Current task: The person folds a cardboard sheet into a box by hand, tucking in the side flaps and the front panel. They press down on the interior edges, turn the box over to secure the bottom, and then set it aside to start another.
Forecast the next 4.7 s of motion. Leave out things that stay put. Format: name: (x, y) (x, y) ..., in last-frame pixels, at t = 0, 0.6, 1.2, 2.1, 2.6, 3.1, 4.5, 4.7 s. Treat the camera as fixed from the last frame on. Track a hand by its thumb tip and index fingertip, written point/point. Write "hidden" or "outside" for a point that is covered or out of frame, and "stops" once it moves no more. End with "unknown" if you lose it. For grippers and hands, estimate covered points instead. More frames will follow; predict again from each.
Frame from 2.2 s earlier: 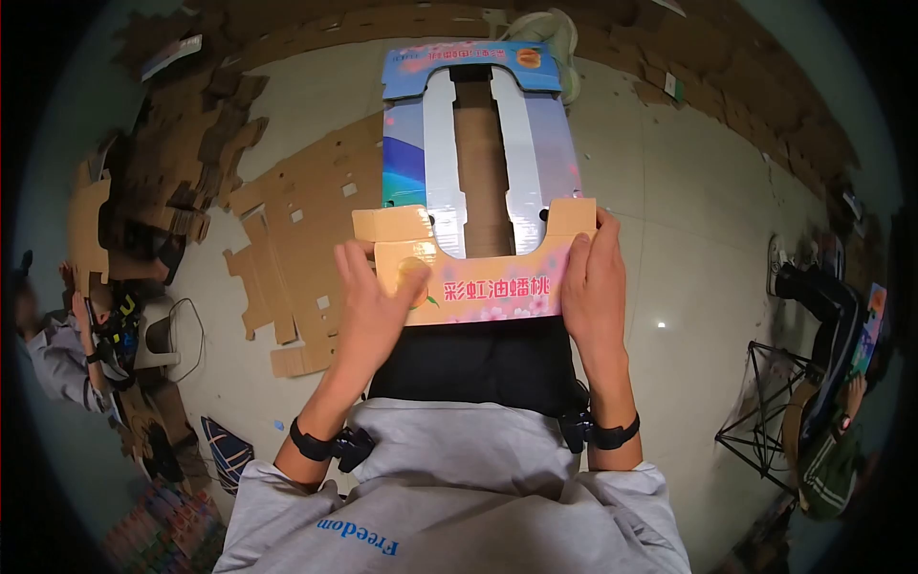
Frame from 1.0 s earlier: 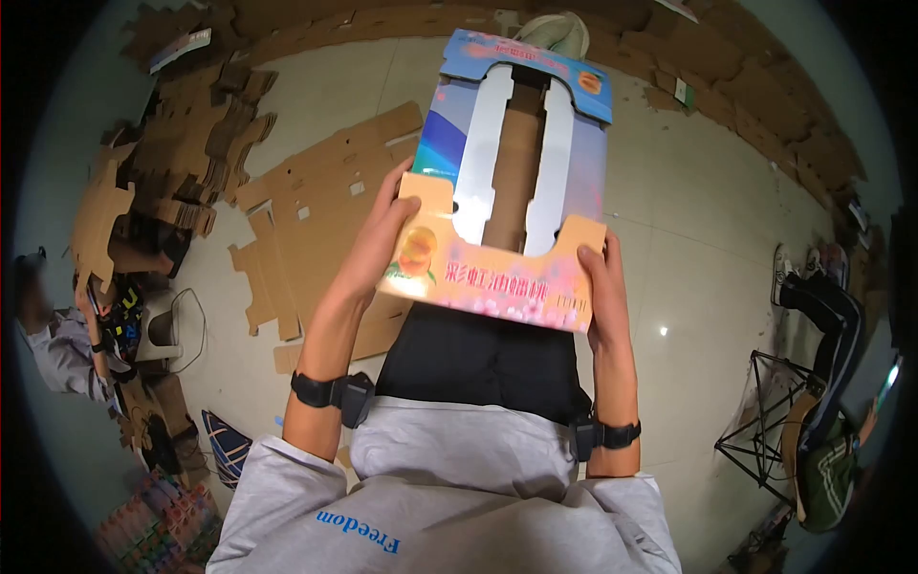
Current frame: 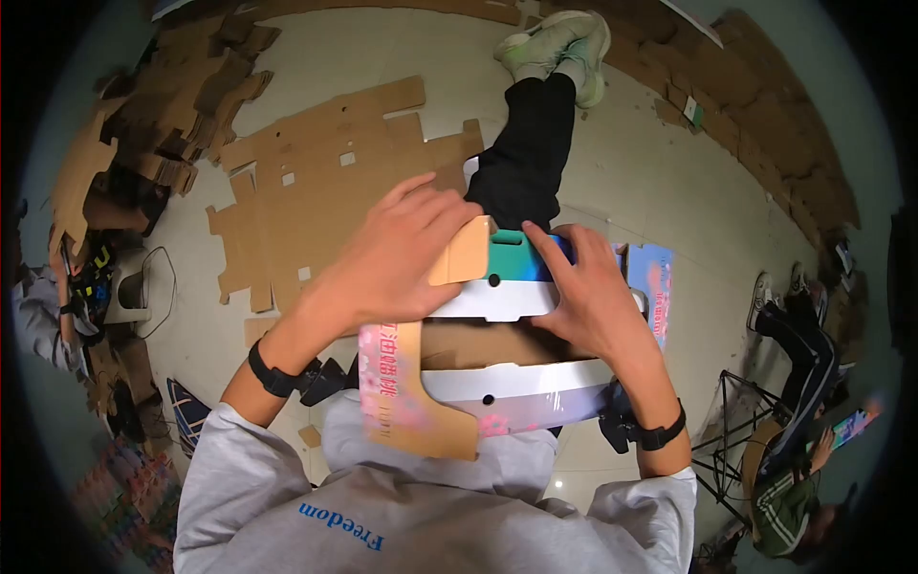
colorful peach-print cardboard box: (509, 337) (529, 314) (517, 324) (547, 302) (578, 327) (598, 328) (522, 308) (502, 300)
left hand: (458, 281)/(475, 216) (453, 240)/(469, 187) (475, 236)/(479, 189) (444, 220)/(466, 156) (388, 394)/(420, 365) (407, 408)/(419, 384) (463, 322)/(497, 279) (487, 385)/(506, 340)
right hand: (539, 311)/(531, 230) (492, 286)/(501, 205) (489, 293)/(519, 200) (487, 250)/(484, 163) (482, 253)/(475, 172) (485, 256)/(481, 175) (518, 290)/(524, 198) (526, 291)/(537, 202)

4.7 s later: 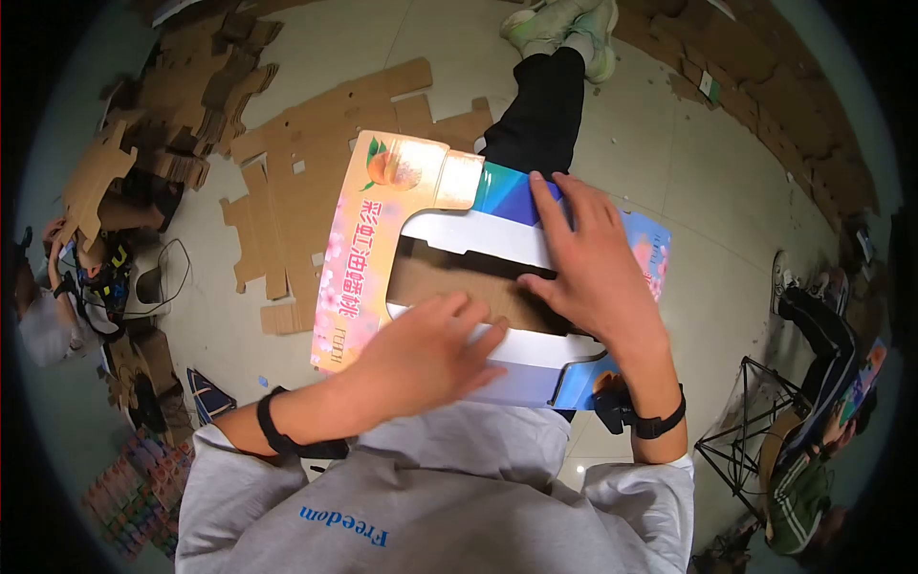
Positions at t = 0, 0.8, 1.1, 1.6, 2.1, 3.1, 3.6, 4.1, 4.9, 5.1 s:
colorful peach-print cardboard box: (488, 280) (483, 277) (594, 308) (615, 318) (667, 263) (655, 386) (777, 292) stops
foldable peach-print cardboard box sheet: (316, 179) (316, 179) (316, 179) (316, 179) (316, 179) (351, 155) (205, 139) (138, 155) (507, 237) (545, 280)
left hand: (490, 369)/(509, 322) (439, 287)/(485, 224) (419, 235)/(481, 163) (425, 276)/(472, 215) (360, 226)/(366, 218) (304, 231)/(313, 230) (137, 229)/(151, 192) (77, 234)/(98, 176) (324, 201)/(321, 148) (341, 290)/(352, 237)
right hand: (531, 271)/(537, 176) (566, 272)/(607, 187) (594, 284)/(618, 209) (601, 280)/(613, 207) (675, 308)/(708, 302) (647, 371)/(637, 366) (630, 244)/(626, 235) (621, 168)/(578, 160) (558, 411)/(565, 385) (558, 412)/(569, 383)

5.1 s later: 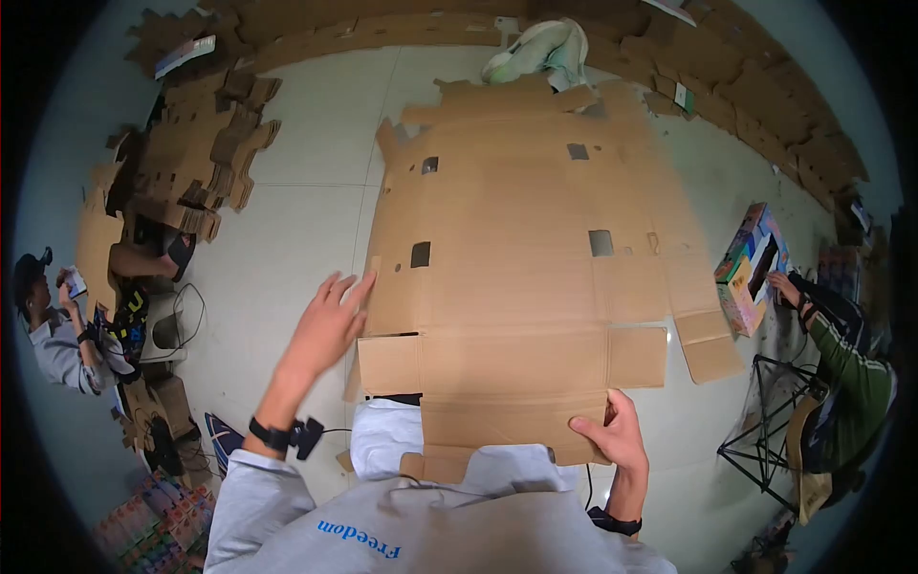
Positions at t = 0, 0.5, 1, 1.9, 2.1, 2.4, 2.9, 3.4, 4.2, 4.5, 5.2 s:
foldable peach-print cardboard box sheet: (509, 265) (474, 268) (496, 230) (504, 229) (507, 233) (504, 259) (501, 260) (497, 257) (462, 243) (465, 242) (467, 250)
left hand: (357, 326)/(365, 277) (403, 363)/(423, 327) (418, 322)/(434, 280) (440, 329)/(455, 286) (446, 344)/(473, 305) (438, 398)/(465, 349) (442, 380)/(462, 336) (432, 359)/(452, 339) (376, 317)/(380, 284) (311, 301)/(307, 285) (330, 311)/(325, 297)
right hand: (567, 420)/(575, 393) (562, 438)/(589, 364) (640, 371)/(648, 341) (685, 326)/(685, 303) (666, 324)/(682, 303) (584, 400)/(666, 392) (590, 353)/(631, 358) (545, 394)/(578, 369) (557, 337)/(575, 296) (558, 334)/(573, 294) (552, 345)/(574, 292)

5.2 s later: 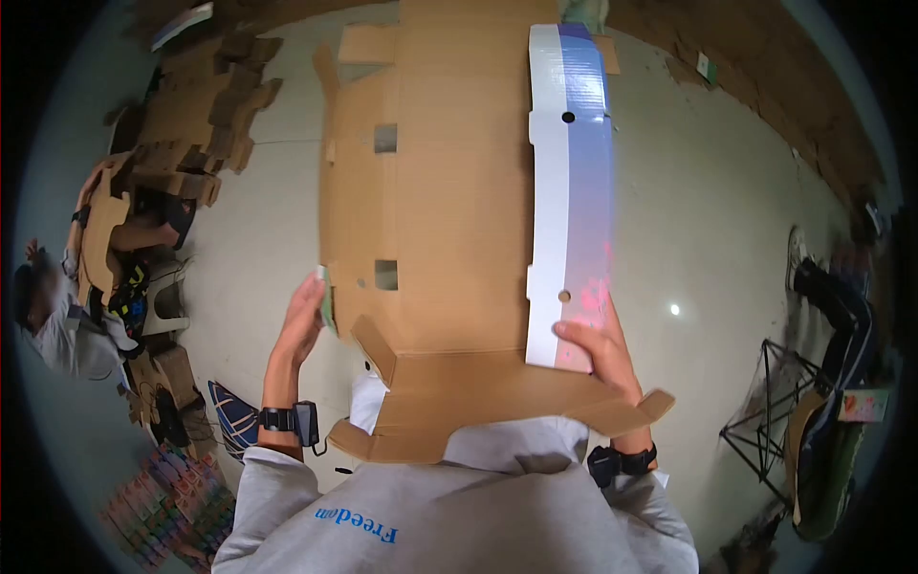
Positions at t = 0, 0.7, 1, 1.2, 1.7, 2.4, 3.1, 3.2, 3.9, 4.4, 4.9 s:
foldable peach-print cardboard box sheet: (466, 215) (501, 227) (500, 228) (505, 231) (522, 217) (531, 219) (519, 222) (518, 224) (502, 264) (498, 262) (499, 255)
left hand: (321, 278)/(317, 262) (477, 350)/(463, 339) (405, 377)/(443, 357) (395, 420)/(430, 392) (425, 304)/(376, 239) (428, 279)/(411, 235) (419, 287)/(397, 245) (419, 278)/(395, 237) (376, 364)/(330, 258) (505, 107)/(498, 78) (420, 46)/(419, 45)
right hand: (561, 328)/(588, 265) (556, 326)/(573, 271) (560, 321)/(579, 269) (560, 319)/(576, 268) (640, 301)/(631, 272) (635, 288)/(624, 275) (620, 292)/(618, 281) (620, 287)/(623, 268) (632, 311)/(644, 265) (557, 130)/(576, 95) (643, 102)/(638, 96)

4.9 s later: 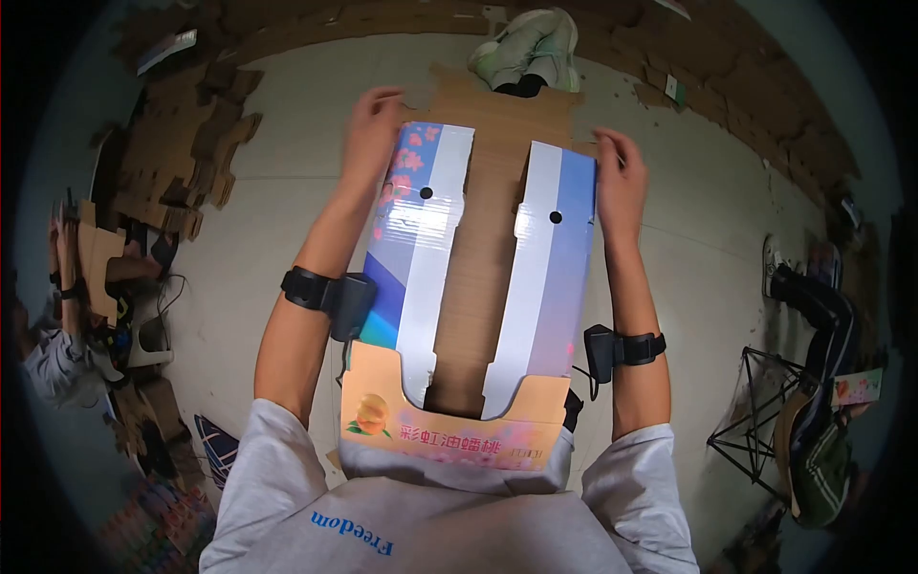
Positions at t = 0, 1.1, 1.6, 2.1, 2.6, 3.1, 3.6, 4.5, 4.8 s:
foldable peach-print cardboard box sheet: (476, 287) (477, 291) (482, 290) (480, 289) (478, 291) (534, 304) (423, 295) (489, 299) (489, 297)
left hand: (402, 95)/(400, 92) (371, 102)/(400, 104) (416, 152)/(446, 137) (415, 134)/(443, 137) (404, 136)/(435, 139) (435, 369)/(458, 300) (247, 330)/(259, 290) (391, 311)/(408, 236) (385, 308)/(404, 238)
right hand: (604, 139)/(600, 133) (609, 134)/(586, 133) (586, 164)/(573, 158) (583, 163)/(572, 163) (578, 160)/(569, 157) (598, 224)/(578, 221) (588, 321)/(589, 332) (582, 256)/(602, 218) (600, 255)/(615, 229)

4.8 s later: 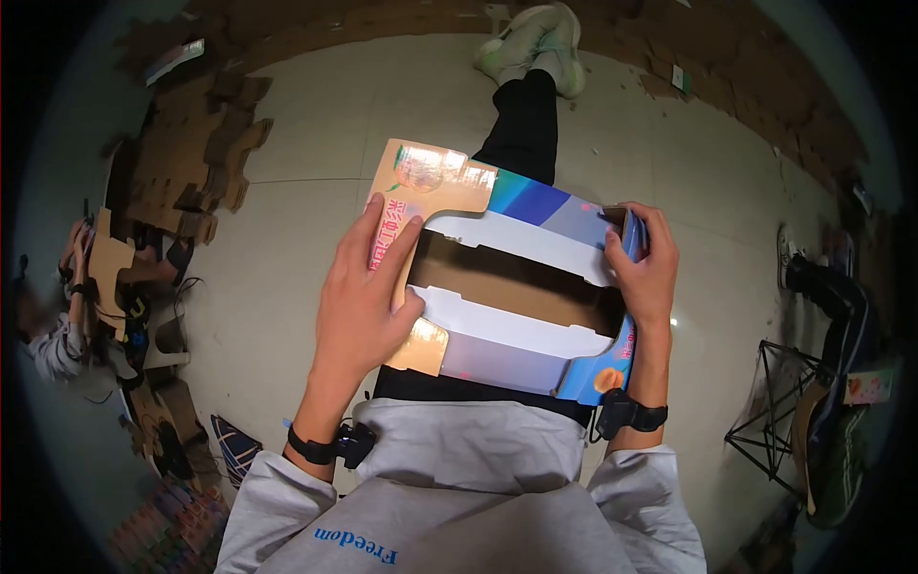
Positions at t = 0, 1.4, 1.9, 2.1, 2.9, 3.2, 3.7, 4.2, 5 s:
foldable peach-print cardboard box sheet: (502, 280) (502, 280) (497, 278) (495, 278) (497, 279) (494, 285) (499, 283) (487, 283) (480, 287)
left hand: (399, 291)/(416, 220) (399, 284)/(415, 223) (399, 282)/(414, 224) (397, 284)/(412, 226) (398, 284)/(405, 229) (398, 271)/(410, 230) (450, 344)/(460, 298) (445, 342)/(453, 299) (438, 379)/(460, 350)
right hand: (611, 236)/(624, 210) (613, 234)/(629, 221) (606, 228)/(612, 220) (606, 224)/(612, 222) (566, 245)/(597, 195) (529, 289)/(545, 201) (518, 265)/(491, 177) (530, 263)/(498, 197) (530, 271)/(506, 199)

